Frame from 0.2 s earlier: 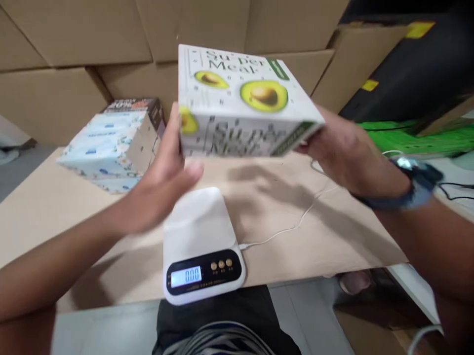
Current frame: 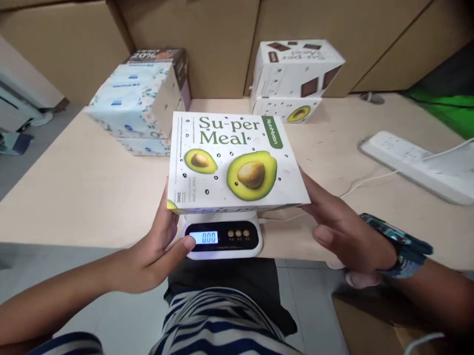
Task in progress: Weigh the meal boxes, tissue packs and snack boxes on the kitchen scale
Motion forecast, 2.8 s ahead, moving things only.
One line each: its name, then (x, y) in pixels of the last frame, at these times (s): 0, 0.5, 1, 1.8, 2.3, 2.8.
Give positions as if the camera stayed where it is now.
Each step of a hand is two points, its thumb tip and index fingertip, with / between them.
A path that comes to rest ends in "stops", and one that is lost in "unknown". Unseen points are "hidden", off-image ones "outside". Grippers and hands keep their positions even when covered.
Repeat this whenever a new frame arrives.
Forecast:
avocado Super Meal box: (234, 163) (237, 176) stops
left hand: (193, 255)/(185, 178) (110, 167)/(157, 139) (145, 157)/(177, 148) (153, 157)/(189, 151) (154, 159)/(194, 157) (110, 149)/(172, 144)
right hand: (317, 245)/(292, 158) (303, 148)/(270, 140) (263, 169)/(262, 154) (268, 172)/(269, 154) (270, 172)/(269, 154) (280, 177)/(275, 144)

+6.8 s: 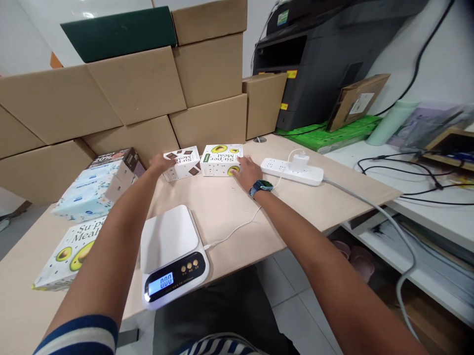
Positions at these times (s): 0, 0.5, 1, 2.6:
avocado Super Meal box: (222, 161) (228, 159) (183, 146) (153, 213)
left hand: (182, 157)/(174, 154) (221, 132)/(218, 146) (166, 134)/(163, 140) (132, 266)/(131, 213)
right hand: (233, 170)/(236, 159) (236, 168)/(241, 158) (193, 148)/(201, 131) unknown

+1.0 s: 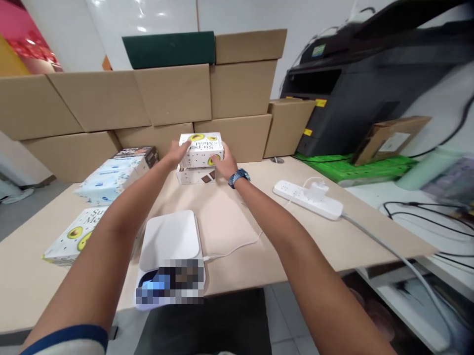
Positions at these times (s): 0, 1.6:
avocado Super Meal box: (201, 150) (157, 215)
left hand: (189, 136)/(184, 142) (140, 256)/(147, 205)

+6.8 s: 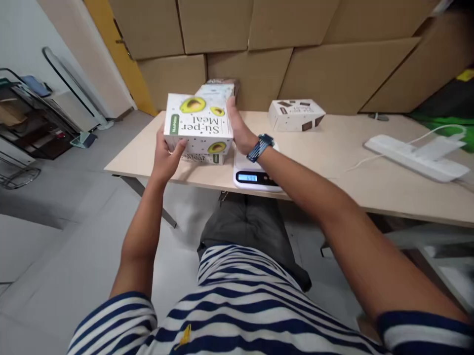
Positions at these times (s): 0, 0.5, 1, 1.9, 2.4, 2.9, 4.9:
avocado Super Meal box: (199, 123) (193, 133) (196, 134) stops
chocolate Super Meal box: (296, 115) (296, 115) (296, 115) (296, 115) (296, 115) (314, 94) (294, 150)
left hand: (186, 144)/(171, 125) (175, 134)/(173, 134) (171, 135)/(181, 138) unknown

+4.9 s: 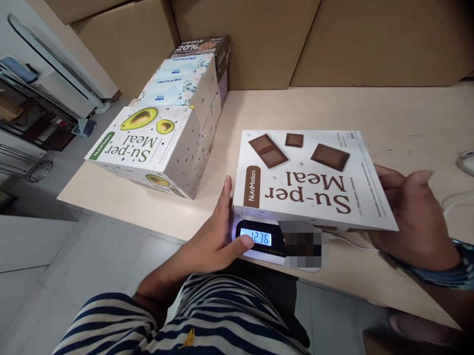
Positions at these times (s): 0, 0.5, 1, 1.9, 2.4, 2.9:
chocolate Super Meal box: (307, 180) (314, 168) (314, 168) hidden (104, 141) (112, 146)

